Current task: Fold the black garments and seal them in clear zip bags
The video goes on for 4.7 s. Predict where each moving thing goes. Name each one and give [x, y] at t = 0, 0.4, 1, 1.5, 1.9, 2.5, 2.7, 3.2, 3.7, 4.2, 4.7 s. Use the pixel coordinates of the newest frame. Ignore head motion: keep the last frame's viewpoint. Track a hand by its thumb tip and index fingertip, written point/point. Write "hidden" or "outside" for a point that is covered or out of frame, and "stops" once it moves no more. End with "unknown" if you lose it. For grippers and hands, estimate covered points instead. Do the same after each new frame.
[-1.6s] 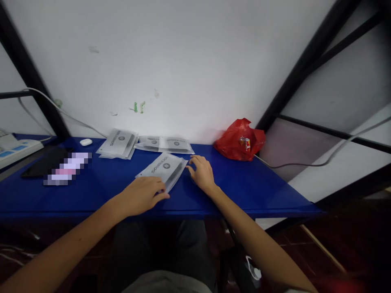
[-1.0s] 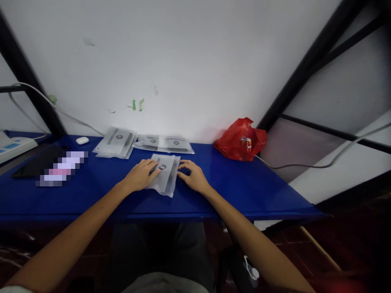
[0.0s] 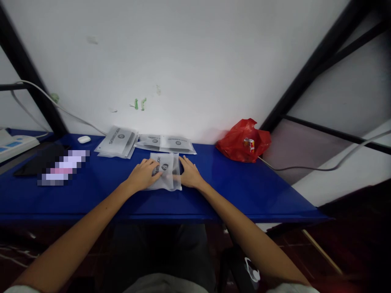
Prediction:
frosted zip bag with logo: [164, 172] [165, 176] [168, 182] [153, 176] [113, 169] [102, 174] stops
black fabric garment: hidden hidden [177, 175] [178, 171] [182, 170] [178, 170] [178, 170] [178, 170] [173, 169] [172, 168] [175, 180]
left hand: [161, 173]/[161, 167] [161, 166]/[157, 172] [145, 163]/[145, 167] [128, 156]/[133, 158] [121, 139]/[119, 136] [150, 164]/[152, 155] [158, 168]/[154, 160] [156, 163]/[157, 157] [191, 183]/[180, 177] [183, 179]/[183, 179] [161, 153]/[158, 147]
right hand: [169, 177]/[176, 158] [172, 173]/[171, 166] [174, 174]/[171, 168] [185, 171]/[184, 172] [190, 171]/[189, 170] [195, 165]/[194, 160] [198, 170]/[199, 163] [202, 167]/[199, 165] [204, 166]/[202, 164] stops

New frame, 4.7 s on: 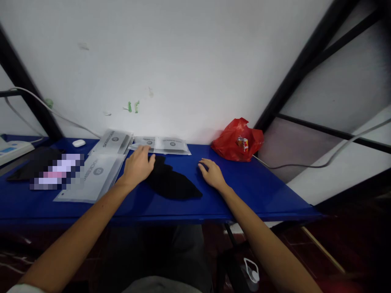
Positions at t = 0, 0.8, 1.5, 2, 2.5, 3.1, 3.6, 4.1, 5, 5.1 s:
black fabric garment: [169, 181] [175, 177] [167, 172] [170, 169] [167, 176] [168, 181] [166, 173] [167, 185] [163, 180] [163, 180]
left hand: [153, 155]/[150, 149] [147, 167]/[151, 163] [147, 167]/[146, 167] [147, 167]/[146, 168] [159, 191]/[158, 183] [148, 189]/[147, 178] [148, 177]/[144, 177] [155, 175]/[155, 175] [152, 168]/[146, 159] [151, 167]/[146, 159]
right hand: [199, 164]/[197, 162] [195, 174]/[193, 169] [188, 169]/[186, 170] [197, 173]/[196, 175] [173, 174]/[173, 164] [186, 191]/[187, 186] [181, 172]/[180, 170] [184, 177]/[186, 183] [184, 168]/[186, 161] [186, 168]/[188, 159]

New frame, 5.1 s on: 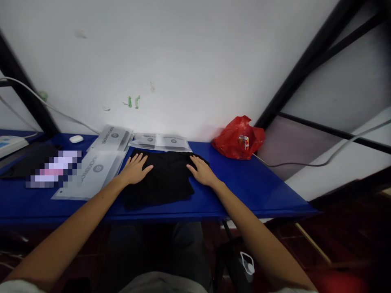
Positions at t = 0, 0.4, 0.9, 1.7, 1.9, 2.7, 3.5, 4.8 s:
left hand: [153, 165]/[147, 156] [151, 165]/[147, 155] [141, 202]/[145, 189] [131, 195]/[134, 194] [130, 183]/[133, 184] [140, 182]/[144, 174] [131, 177]/[129, 183] [145, 186]/[137, 182]
right hand: [187, 165]/[189, 157] [192, 165]/[190, 157] [189, 198]/[184, 189] [193, 193]/[187, 192] [191, 186]/[189, 188] [182, 183]/[181, 175] [191, 177]/[184, 177] [198, 163]/[195, 160]

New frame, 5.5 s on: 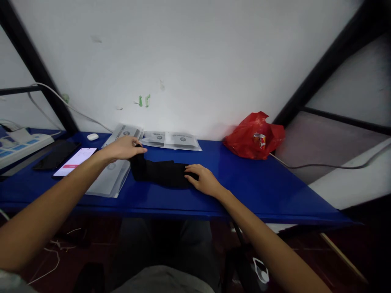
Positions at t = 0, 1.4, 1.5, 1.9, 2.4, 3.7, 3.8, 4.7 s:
frosted zip bag with logo: [109, 177] [109, 177] [109, 177] [109, 177] [109, 177] [109, 177] [99, 171] [147, 166]
black fabric garment: [165, 173] [170, 171] [169, 171] [169, 171] [166, 173] [164, 176] [163, 175] [203, 174]
left hand: [149, 151]/[144, 151] [155, 170]/[153, 163] [152, 169]/[148, 164] [156, 169]/[148, 169] [144, 162]/[144, 157] [136, 173]/[137, 169] [130, 173]/[130, 171] [151, 172]/[157, 173]
right hand: [186, 176]/[183, 173] [171, 178]/[166, 166] [165, 180]/[160, 169] [169, 178]/[165, 172] [193, 172]/[189, 167] [169, 177]/[164, 168] [166, 177]/[162, 168] [195, 175]/[197, 166]

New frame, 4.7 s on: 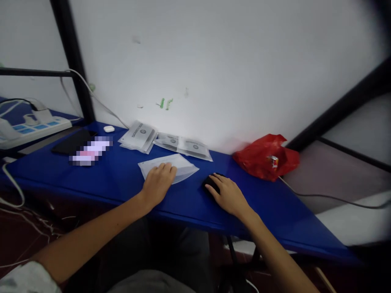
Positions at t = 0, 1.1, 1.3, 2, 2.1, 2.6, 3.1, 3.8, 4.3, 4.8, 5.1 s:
frosted zip bag with logo: [168, 168] [183, 167] [185, 166] [188, 168] [188, 167] [187, 165] [184, 167] [198, 177] [194, 177] [190, 176] [190, 176]
black fabric garment: [214, 185] [223, 191] [219, 191] [215, 187] [214, 186] [206, 197] [194, 186] [190, 185] [188, 184] [188, 179] [188, 179]
left hand: [166, 174]/[171, 176] [166, 166]/[165, 171] [169, 167]/[167, 173] [173, 166]/[171, 170] [171, 166]/[171, 169] [168, 164]/[172, 166] [179, 171]/[177, 174] [191, 183]/[195, 185] [177, 178]/[185, 175] [175, 189]/[179, 184] [169, 188]/[176, 184]
right hand: [207, 184]/[208, 176] [222, 191]/[225, 194] [216, 210]/[218, 189] [223, 200]/[213, 182] [222, 199]/[211, 181] [222, 205]/[202, 187] [207, 193]/[192, 177] [190, 178]/[184, 173] [184, 191]/[181, 175] [192, 201]/[190, 182] [192, 203]/[188, 183]

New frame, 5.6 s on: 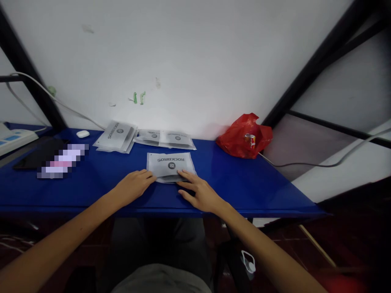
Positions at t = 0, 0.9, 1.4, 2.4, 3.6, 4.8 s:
frosted zip bag with logo: [171, 167] [168, 165] [166, 165] [161, 163] [166, 166] [165, 166]
left hand: [149, 181]/[156, 180] [141, 181]/[154, 181] [145, 173]/[153, 174] [146, 159]/[147, 162] [156, 165]/[157, 166] [141, 181]/[140, 174]
right hand: [180, 192]/[174, 183] [179, 188]/[182, 179] [179, 179]/[181, 174] [178, 166]/[175, 168] [179, 168]/[176, 169] [190, 181]/[190, 173]

